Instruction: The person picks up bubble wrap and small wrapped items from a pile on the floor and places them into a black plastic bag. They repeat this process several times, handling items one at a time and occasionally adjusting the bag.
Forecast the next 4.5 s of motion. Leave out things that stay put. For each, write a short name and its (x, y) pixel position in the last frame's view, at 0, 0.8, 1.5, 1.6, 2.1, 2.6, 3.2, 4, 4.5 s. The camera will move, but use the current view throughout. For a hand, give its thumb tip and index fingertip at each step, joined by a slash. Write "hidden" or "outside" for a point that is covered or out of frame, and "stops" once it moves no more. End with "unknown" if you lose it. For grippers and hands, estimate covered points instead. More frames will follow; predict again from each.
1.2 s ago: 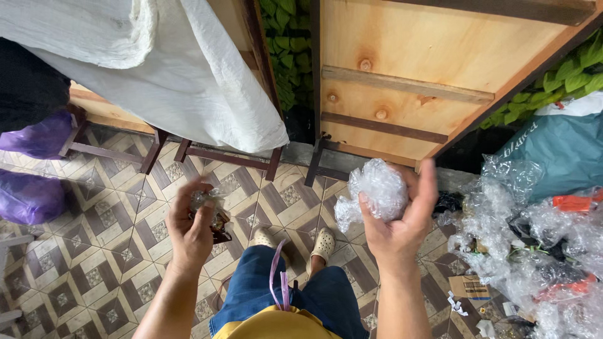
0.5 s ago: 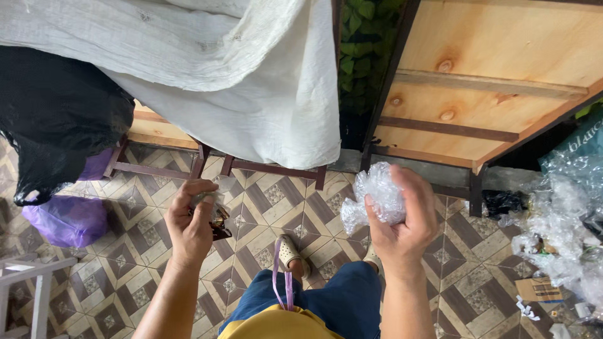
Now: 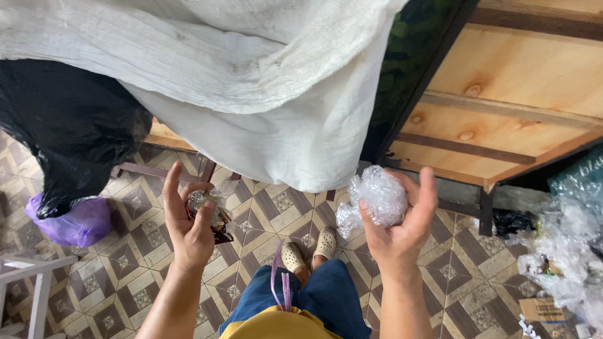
wad of clear bubble wrap: (376, 199) (254, 187) (145, 144) (137, 145) (103, 149) (41, 178) hidden hidden hidden
crumpled brown and clear wrappers: (213, 213) (63, 189) (76, 172) (63, 167) (48, 100) hidden hidden hidden hidden
black plastic bag: (71, 122) (71, 122) (71, 122) (105, 98) (97, 106) (100, 114) (136, 125) (78, 103) outside
left hand: (205, 205)/(177, 169) (46, 183)/(26, 157) (82, 177)/(94, 151) (65, 173)/(81, 140) (58, 96)/(48, 65) outside outside outside outside
right hand: (360, 197)/(427, 165) (253, 184)/(255, 158) (106, 142)/(56, 133) (105, 133)/(98, 119) (117, 156)/(107, 124) (23, 148)/(85, 115) (115, 106)/(104, 74) (55, 126)/(55, 123) (40, 185)/(11, 160)

